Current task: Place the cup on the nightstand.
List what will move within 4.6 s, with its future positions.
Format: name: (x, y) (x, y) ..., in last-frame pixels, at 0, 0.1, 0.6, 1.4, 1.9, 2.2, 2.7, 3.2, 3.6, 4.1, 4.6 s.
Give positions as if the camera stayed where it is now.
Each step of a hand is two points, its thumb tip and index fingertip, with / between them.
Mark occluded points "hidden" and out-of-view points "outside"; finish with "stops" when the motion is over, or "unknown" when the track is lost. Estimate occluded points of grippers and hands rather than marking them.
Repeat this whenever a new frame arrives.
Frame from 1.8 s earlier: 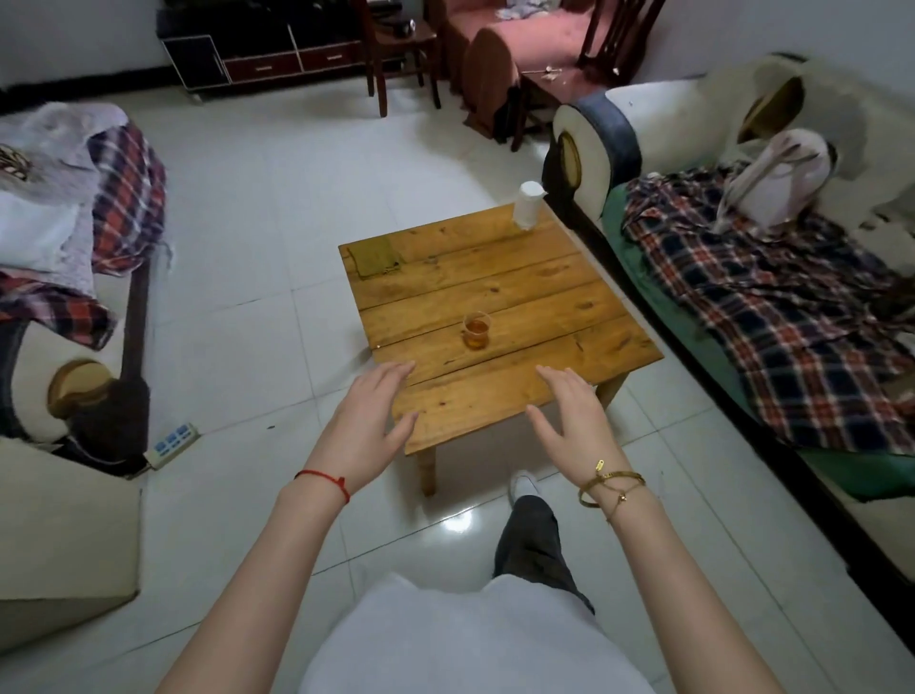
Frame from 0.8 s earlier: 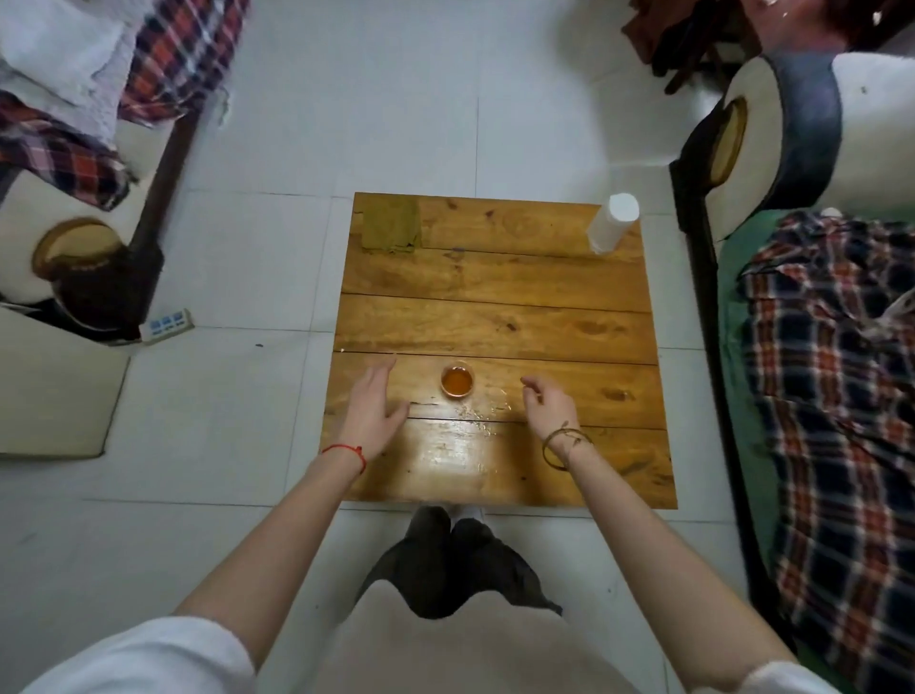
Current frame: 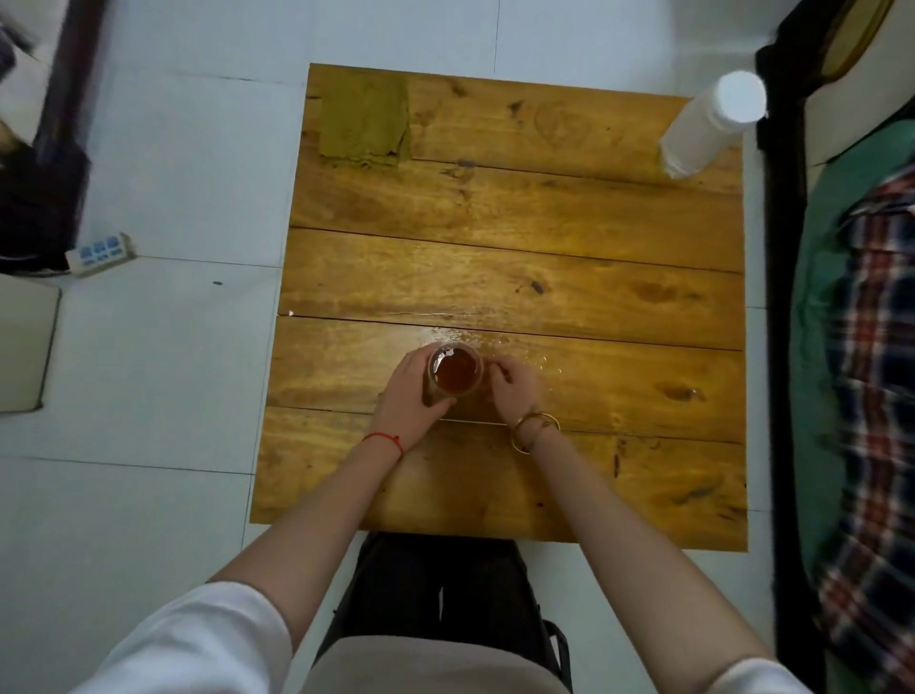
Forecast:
clear cup of tea: (455, 371) (454, 370) (446, 376) (243, 645) outside outside outside outside outside outside outside
left hand: (457, 399)/(441, 348) (463, 393)/(445, 349) (459, 412)/(438, 357) outside/(182, 633) outside outside outside unknown
right hand: (492, 367)/(478, 361) (487, 369)/(475, 362) (481, 377)/(471, 397) (358, 585)/(314, 646) outside outside outside outside outside outside outside

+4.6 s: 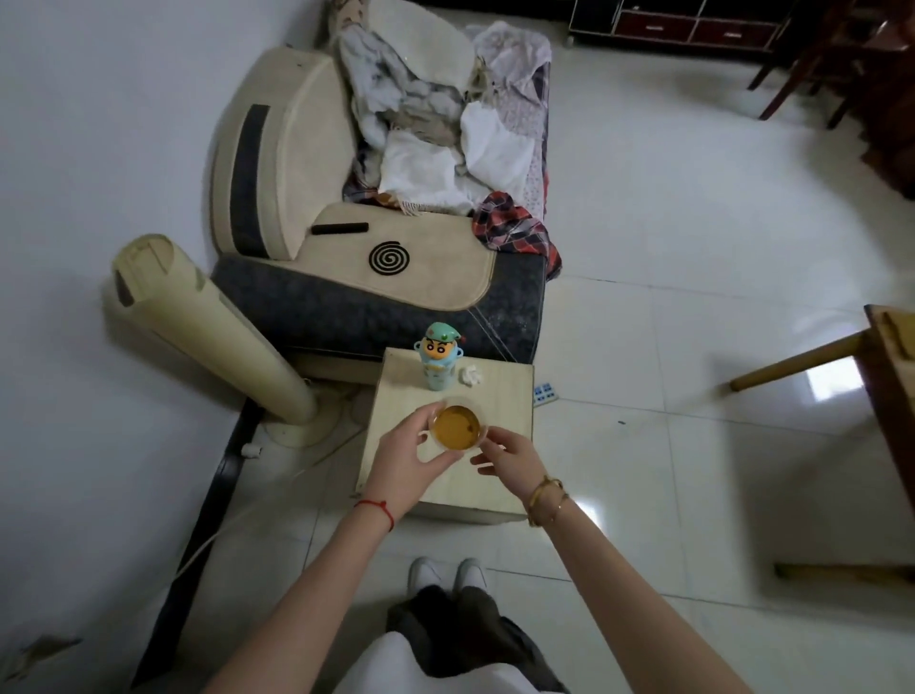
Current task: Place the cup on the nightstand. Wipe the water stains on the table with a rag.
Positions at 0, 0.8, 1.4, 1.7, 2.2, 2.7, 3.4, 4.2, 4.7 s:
clear cup of tea: (456, 425) (465, 435) (464, 449) (463, 450) (463, 450) (463, 450) (463, 450) hidden hidden
left hand: (464, 452)/(450, 402) (471, 450)/(461, 421) (471, 464)/(460, 435) (463, 467)/(440, 429) (444, 431)/(441, 392) (514, 428)/(520, 383) outside outside outside
right hand: (480, 438)/(467, 437) (484, 446)/(476, 442) (483, 461)/(475, 455) (491, 458)/(488, 450) (529, 424)/(540, 397) (639, 454)/(657, 425) outside outside outside

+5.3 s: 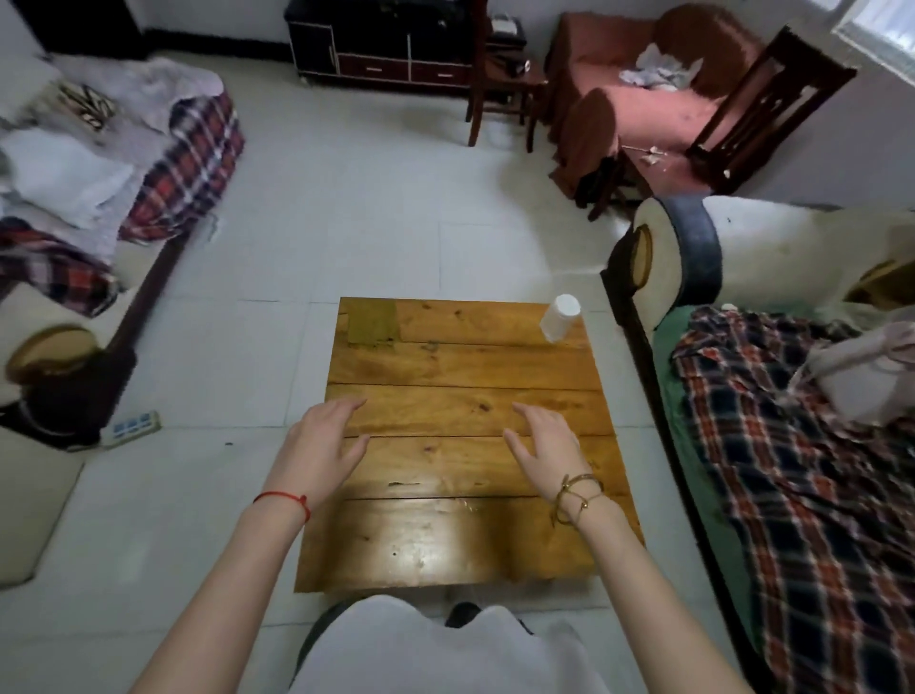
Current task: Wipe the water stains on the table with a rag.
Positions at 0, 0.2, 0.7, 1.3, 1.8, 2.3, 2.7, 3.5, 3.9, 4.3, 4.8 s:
olive green rag: (372, 322) (372, 322) (372, 322) (372, 322) (373, 323) (379, 324) (410, 352) (539, 461) (524, 508) (529, 500) (501, 483)
left hand: (367, 433)/(364, 396) (382, 436)/(374, 400) (366, 394)/(358, 375) (345, 318)/(340, 318) (356, 328)/(345, 330) (360, 322)/(353, 325) (390, 356)/(378, 356) (447, 497)/(438, 468) (445, 508)/(434, 478) (433, 491)/(425, 463) (425, 479)/(417, 453)
right hand: (506, 428)/(513, 401) (516, 417)/(517, 395) (486, 364)/(486, 364) (407, 310)/(411, 317) (392, 324)/(396, 329) (394, 315)/(395, 317) (420, 334)/(412, 342) (553, 468)/(550, 469) (516, 528)/(516, 512) (512, 510)/(519, 479) (491, 488)/(494, 461)

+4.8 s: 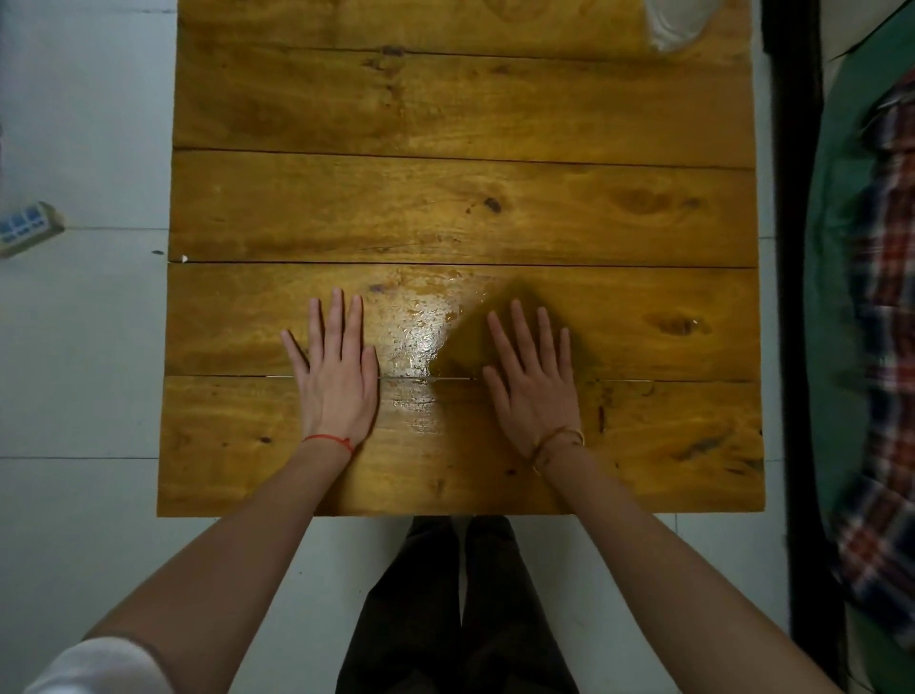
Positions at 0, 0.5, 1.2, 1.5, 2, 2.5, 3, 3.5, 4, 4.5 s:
olive green rag: (512, 353) (489, 309) (527, 238) (448, 309) (449, 352) (528, 346) (500, 296) (508, 237) (472, 199) (473, 213)
left hand: (365, 346)/(350, 298) (362, 336)/(348, 288) (358, 337)/(347, 285) (356, 337)/(348, 287) (355, 335)/(346, 289) (334, 370)/(320, 322) (325, 301)/(311, 254) (337, 262)/(320, 214) stops
right hand: (491, 366)/(502, 316) (461, 331)/(465, 282) (491, 241)/(519, 200) (423, 337)/(425, 287) (416, 374)/(424, 323) (487, 349)/(508, 303) (468, 304)/(484, 257) (474, 246)/(491, 201) (443, 221)/(447, 171) (446, 241)/(448, 190)

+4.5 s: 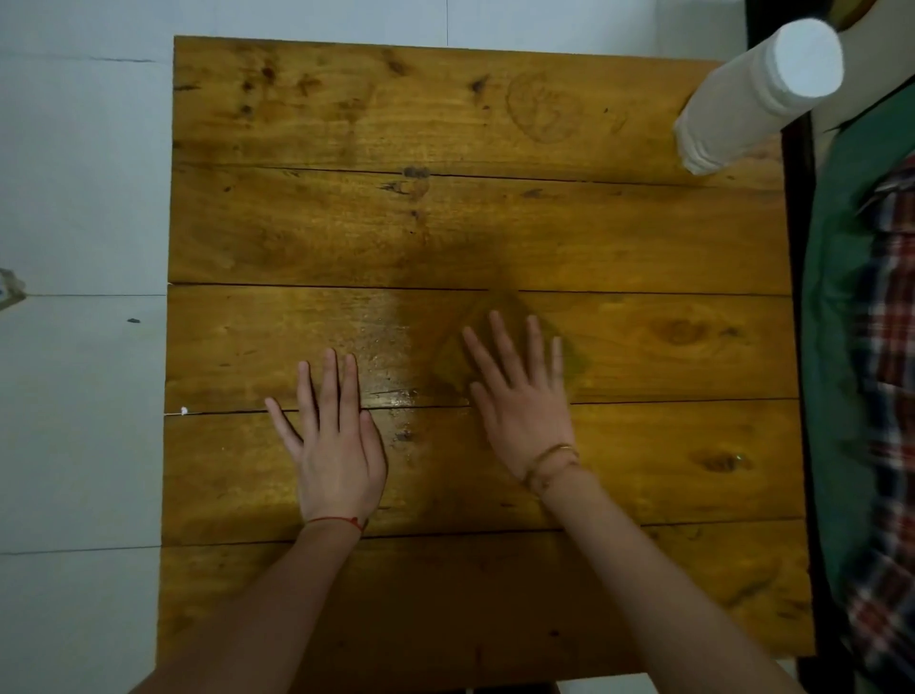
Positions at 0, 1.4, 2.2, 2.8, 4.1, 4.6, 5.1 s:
olive green rag: (510, 356) (526, 580) (600, 382) (564, 315) (509, 569) (511, 561) (506, 559)
left hand: (362, 413)/(343, 360) (379, 576)/(361, 519) (384, 425)/(368, 373) (387, 425)/(371, 370) (461, 586)/(439, 584) (459, 583)/(449, 594) (458, 588)/(453, 560)
right hand: (479, 383)/(481, 329) (499, 614)/(496, 555) (557, 386)/(577, 336) (525, 325)/(541, 278) (575, 573)/(588, 563) (560, 578)/(571, 563) (545, 559)/(542, 561)

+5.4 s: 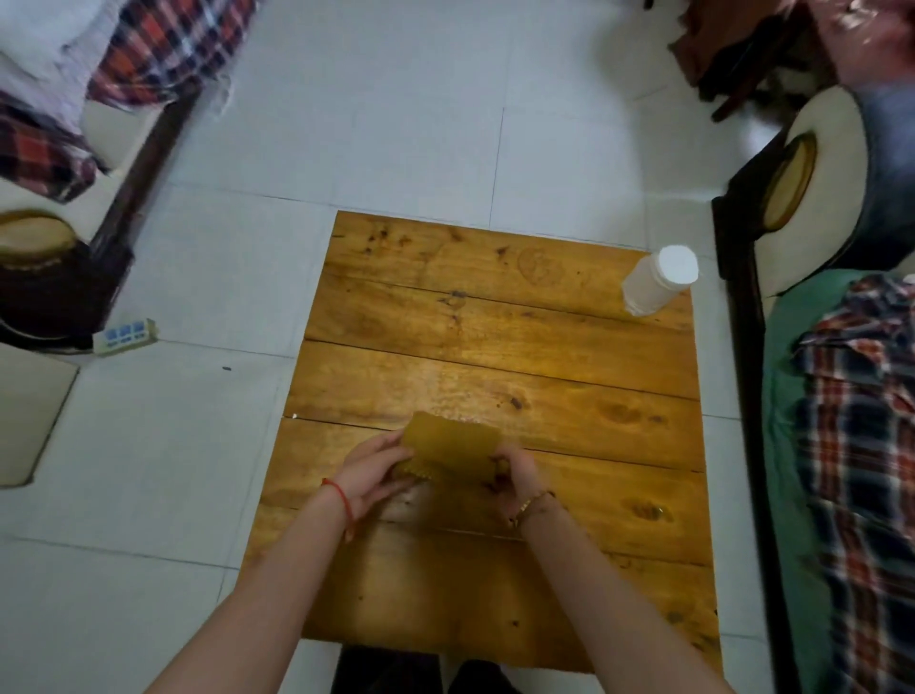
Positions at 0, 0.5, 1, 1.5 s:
olive green rag: (452, 448) (384, 241) (368, 240) (367, 244)
left hand: (414, 455)/(418, 434) (353, 246)/(352, 218) (336, 248)/(337, 226) (334, 262)/(328, 240)
right hand: (481, 454)/(481, 461) (412, 262)/(420, 243) (402, 255)/(405, 231) (412, 262)/(422, 259)

